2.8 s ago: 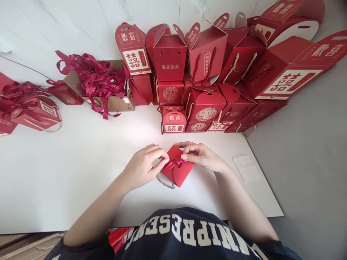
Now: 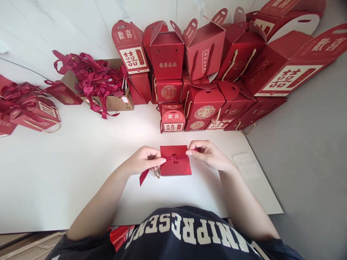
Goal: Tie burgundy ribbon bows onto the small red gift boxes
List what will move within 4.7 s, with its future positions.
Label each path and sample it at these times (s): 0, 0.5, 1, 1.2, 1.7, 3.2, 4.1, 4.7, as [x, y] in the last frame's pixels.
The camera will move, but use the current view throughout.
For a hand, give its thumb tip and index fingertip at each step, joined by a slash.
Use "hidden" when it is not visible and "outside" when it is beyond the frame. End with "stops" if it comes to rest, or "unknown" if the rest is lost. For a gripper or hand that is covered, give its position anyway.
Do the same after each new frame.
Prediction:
left hand: [168, 160]/[157, 167] [167, 159]/[157, 167] [164, 159]/[158, 167] [166, 159]/[157, 167] [157, 170]/[159, 173] [174, 160]/[177, 153] [174, 162]/[175, 156] [175, 162]/[174, 157]
right hand: [186, 153]/[192, 158] [185, 152]/[193, 158] [186, 151]/[194, 159] [182, 152]/[188, 157] [185, 146]/[194, 151] [181, 155]/[174, 155] [195, 151]/[196, 159] [187, 160]/[185, 163]

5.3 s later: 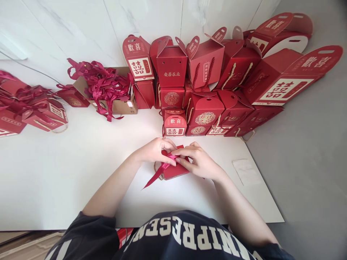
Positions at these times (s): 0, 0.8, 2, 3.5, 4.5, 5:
left hand: [177, 166]/[176, 160] [176, 168]/[176, 161] [178, 164]/[174, 162] [166, 154]/[159, 151] [169, 158]/[158, 164] [159, 170]/[156, 173]
right hand: [178, 159]/[171, 159] [185, 157]/[191, 161] [179, 167]/[175, 163] [193, 150]/[194, 155] [184, 170]/[192, 171] [189, 158]/[198, 163]

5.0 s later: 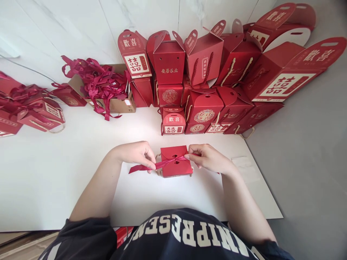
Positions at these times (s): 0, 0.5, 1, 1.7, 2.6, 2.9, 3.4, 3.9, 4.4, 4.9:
left hand: [157, 169]/[154, 172] [176, 158]/[177, 160] [176, 164]/[178, 157] [178, 162]/[174, 159] [175, 160]/[168, 157] [176, 159]/[168, 156] [172, 163]/[172, 163] [169, 161]/[174, 163] [168, 160]/[169, 167] [166, 163]/[161, 166]
right hand: [187, 156]/[197, 162] [185, 156]/[194, 161] [188, 159]/[186, 162] [180, 153]/[177, 152] [177, 158]/[177, 159] [179, 160]/[176, 164] [178, 160]/[177, 162] [179, 161]/[179, 162] [175, 160]/[172, 158] [178, 160]/[175, 161]

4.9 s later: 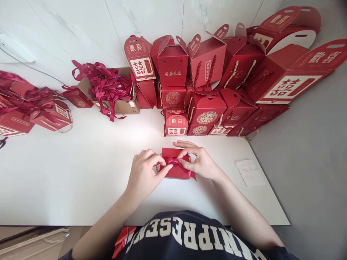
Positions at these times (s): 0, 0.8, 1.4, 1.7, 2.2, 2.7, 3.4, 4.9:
small red gift box: [176, 163] [175, 163] [173, 160] [173, 159] [173, 158] [172, 158] [169, 158] [174, 165]
burgundy satin ribbon: [175, 161] [173, 162] [172, 158] [172, 159] [170, 158] [169, 155] [170, 155] [174, 164]
left hand: [169, 163]/[163, 166] [162, 164]/[162, 165] [168, 164]/[168, 150] [169, 166]/[163, 156] [153, 158]/[164, 159] [154, 157]/[163, 153] [165, 151]/[158, 158] [175, 169]/[163, 166]
right hand: [181, 161]/[177, 161] [193, 161]/[189, 160] [187, 148]/[183, 150] [180, 154]/[183, 157] [182, 162]/[184, 162] [182, 160]/[186, 163] [183, 154]/[191, 164] [181, 155]/[182, 162]

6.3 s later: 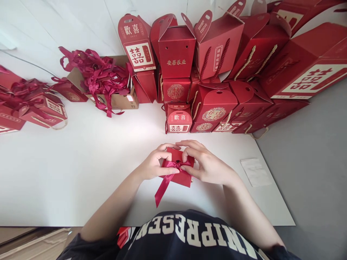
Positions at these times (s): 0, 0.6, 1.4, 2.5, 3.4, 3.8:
small red gift box: [177, 167] [178, 168] [176, 162] [174, 160] stops
burgundy satin ribbon: [176, 165] [178, 167] [176, 162] [173, 157] stops
left hand: [179, 172]/[166, 169] [179, 173]/[166, 170] [164, 154]/[159, 163] [160, 149]/[161, 162] [162, 148]/[154, 159] [163, 148]/[157, 161]
right hand: [185, 167]/[186, 165] [184, 169]/[188, 171] [191, 157]/[195, 164] [191, 142]/[184, 141] [192, 153]/[193, 160] [165, 179]/[156, 173]

